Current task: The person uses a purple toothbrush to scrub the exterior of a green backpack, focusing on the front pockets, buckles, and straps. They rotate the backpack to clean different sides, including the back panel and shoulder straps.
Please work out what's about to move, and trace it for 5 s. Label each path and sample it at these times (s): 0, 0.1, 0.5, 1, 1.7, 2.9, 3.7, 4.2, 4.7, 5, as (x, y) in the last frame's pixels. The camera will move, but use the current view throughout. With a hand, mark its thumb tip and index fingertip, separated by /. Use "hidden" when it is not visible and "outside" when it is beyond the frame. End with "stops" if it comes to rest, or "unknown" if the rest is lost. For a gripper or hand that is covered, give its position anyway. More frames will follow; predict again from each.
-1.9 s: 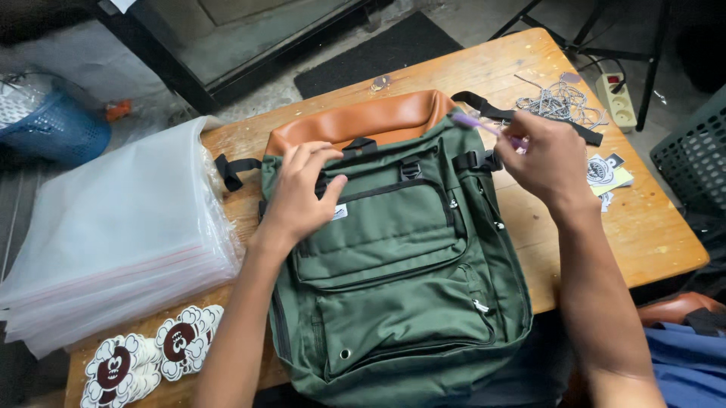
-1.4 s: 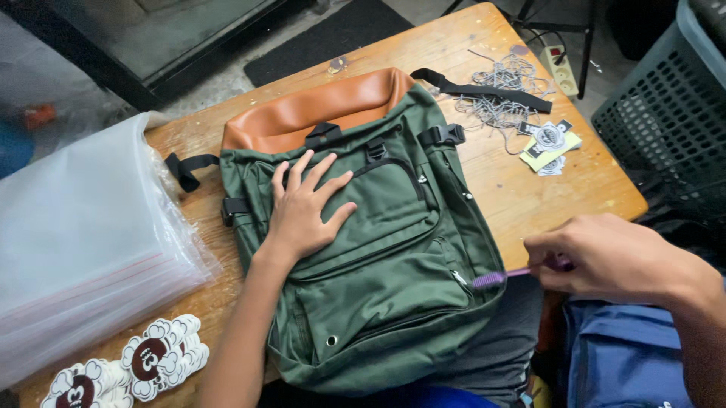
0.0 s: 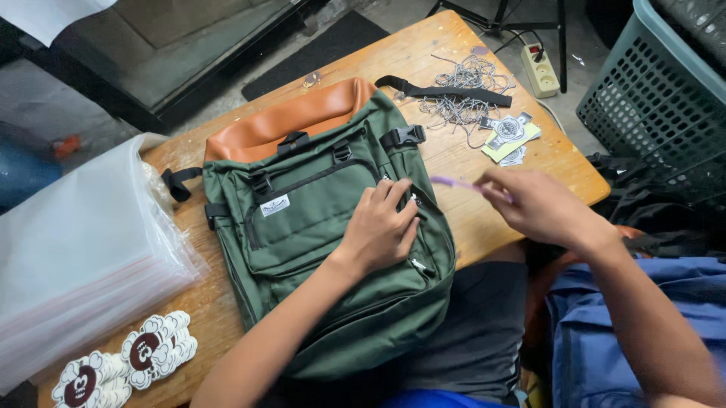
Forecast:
green backpack: (331, 227) (328, 227) (328, 232) (328, 232) (333, 226) (343, 214) (328, 221) (328, 227) (323, 227) (317, 203)
purple toothbrush: (476, 188) (465, 179) (485, 265) (444, 283) (334, 274) (394, 350) (449, 282) (462, 184) (418, 185) (377, 116)
left hand: (418, 227)/(407, 221) (421, 228)/(411, 221) (398, 319)/(387, 286) (280, 388)/(277, 386) (316, 382)/(273, 352) (270, 311)/(244, 277) (438, 321)/(408, 293) (398, 307)/(390, 325) (375, 317)/(375, 336) (262, 313)/(263, 287)
right hand: (485, 202)/(490, 202) (476, 193)/(474, 189) (496, 288)/(494, 282) (445, 312)/(472, 308) (349, 296)/(348, 278) (412, 363)/(413, 357) (446, 305)/(434, 289) (475, 195)/(470, 195) (390, 221)/(420, 217) (330, 205)/(376, 172)

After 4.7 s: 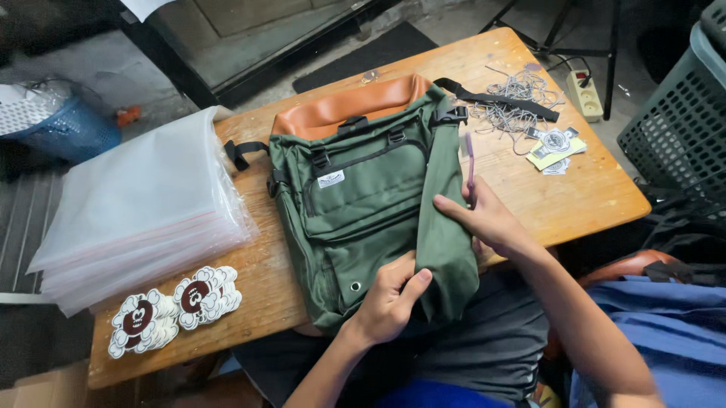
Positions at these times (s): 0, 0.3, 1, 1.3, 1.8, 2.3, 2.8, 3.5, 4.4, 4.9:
green backpack: (374, 204) (376, 177) (345, 216) (370, 210) (373, 208) (375, 203) (360, 193) stops
purple toothbrush: (471, 176) (466, 94) (298, 110) (408, 148) (414, 173) (402, 170) (389, 306) (433, 220) (423, 219) (430, 276)
left hand: (429, 277)/(423, 297) (351, 241)/(347, 226) (271, 213)/(297, 203) (316, 235)/(301, 240) (304, 212)/(268, 217) (309, 204)/(282, 217) (316, 189)/(309, 169) (324, 199)/(324, 175) (359, 205)/(369, 158) (370, 195)/(368, 160)
right hand: (440, 204)/(468, 206) (405, 170)/(452, 145) (292, 190)/(322, 175) (394, 178)/(426, 172) (407, 199)/(431, 190) (399, 191)/(420, 185) (404, 308)/(398, 314) (436, 257)/(440, 228) (447, 227)/(435, 234) (454, 282)/(439, 289)

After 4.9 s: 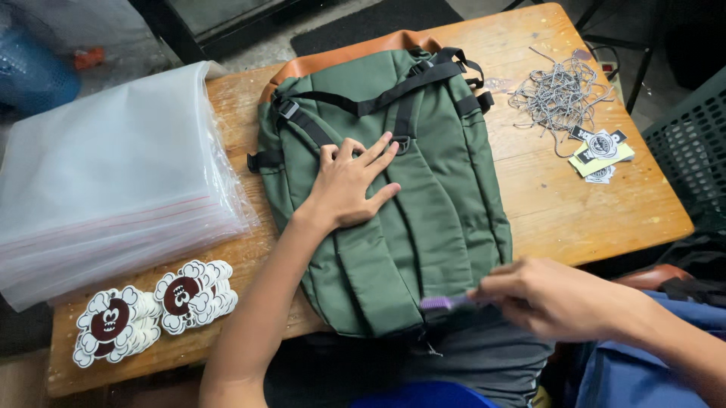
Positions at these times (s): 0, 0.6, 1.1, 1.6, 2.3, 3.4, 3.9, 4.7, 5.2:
green backpack: (386, 187) (386, 187) (386, 187) (386, 187) (386, 187) (384, 187) (375, 182) (370, 169) (386, 183)
purple toothbrush: (471, 299) (472, 182) (464, 107) (551, 272) (530, 109) (385, 180) (345, 118) (326, 81) (382, 24)
left hand: (399, 194)/(399, 152) (398, 196)/(411, 159) (396, 198)/(407, 167) (399, 195)/(411, 167) (401, 196)/(412, 168) (304, 176)/(278, 126) (285, 147)/(260, 116) (318, 147)/(288, 123) (336, 176)/(309, 160)
right hand: (500, 310)/(481, 316) (490, 190)/(475, 191) (483, 122)/(468, 115) (568, 277)/(567, 287) (551, 124)/(534, 121) (412, 196)/(398, 185) (363, 135)/(356, 123) (347, 87)/(335, 84) (389, 39)/(384, 32)

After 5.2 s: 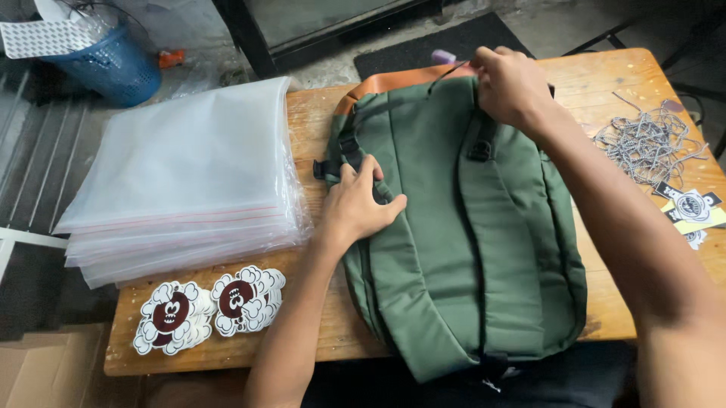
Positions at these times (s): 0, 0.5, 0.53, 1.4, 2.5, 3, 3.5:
purple toothbrush: (467, 63) (467, 118) (498, 47) (496, 132) (512, 102) (437, 175) (393, 277)
left hand: (403, 208)/(378, 188) (407, 201)/(416, 175) (407, 201)/(416, 176) (405, 206)/(410, 185) (408, 206)/(415, 186) (377, 204)/(380, 144) (364, 181)/(374, 161)
right hand: (472, 78)/(468, 71) (506, 120)/(493, 132) (513, 95)/(501, 99) (476, 180)/(511, 154) (533, 104)/(525, 102) (460, 196)/(456, 185) (417, 297)/(411, 287)

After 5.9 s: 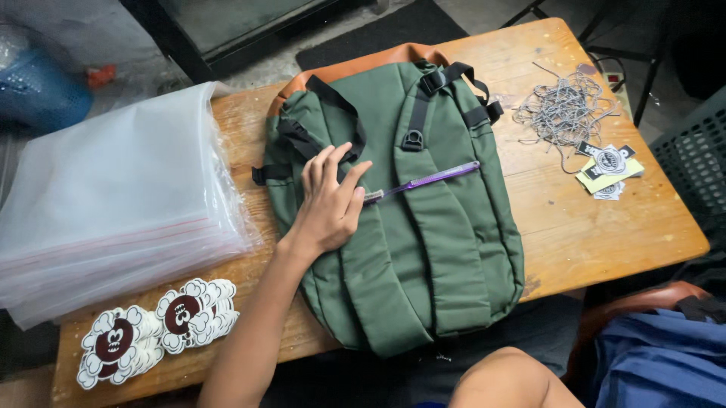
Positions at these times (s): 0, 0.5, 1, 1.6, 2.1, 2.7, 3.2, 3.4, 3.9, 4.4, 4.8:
purple toothbrush: (422, 181) (422, 181) (422, 181) (410, 170) (367, 350) (387, 277) (401, 122) (438, 182) (451, 159) (452, 86) (490, 318)
left hand: (364, 197)/(373, 170) (358, 190)/(364, 163) (361, 193)/(366, 172) (322, 190)/(335, 159) (325, 184)/(333, 167) (338, 191)/(328, 158) (335, 182)/(296, 137) (372, 207)/(386, 168) (379, 216)/(401, 191) stops

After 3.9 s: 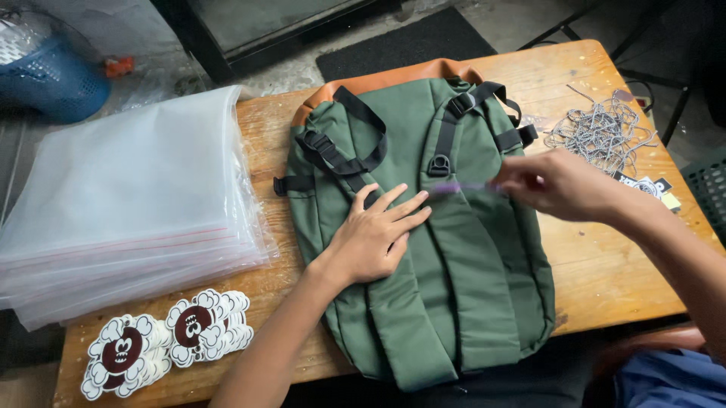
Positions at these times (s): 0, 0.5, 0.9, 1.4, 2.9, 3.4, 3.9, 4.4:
purple toothbrush: (483, 187) (490, 113) (522, 358) (557, 379) (511, 159) (514, 173) outside (542, 302)
left hand: (406, 242)/(431, 218) (407, 242)/(432, 219) (409, 242)/(434, 220) (428, 253)/(432, 237) (437, 292)/(464, 236) (436, 290)/(455, 249) (446, 281)/(454, 244) (427, 277)/(378, 249)
right hand: (514, 182)/(508, 183) (511, 125)/(502, 124) (553, 372)/(534, 367) (582, 399)/(572, 393) (524, 178)/(520, 179) (538, 175)/(527, 169) outside (564, 324)/(549, 308)

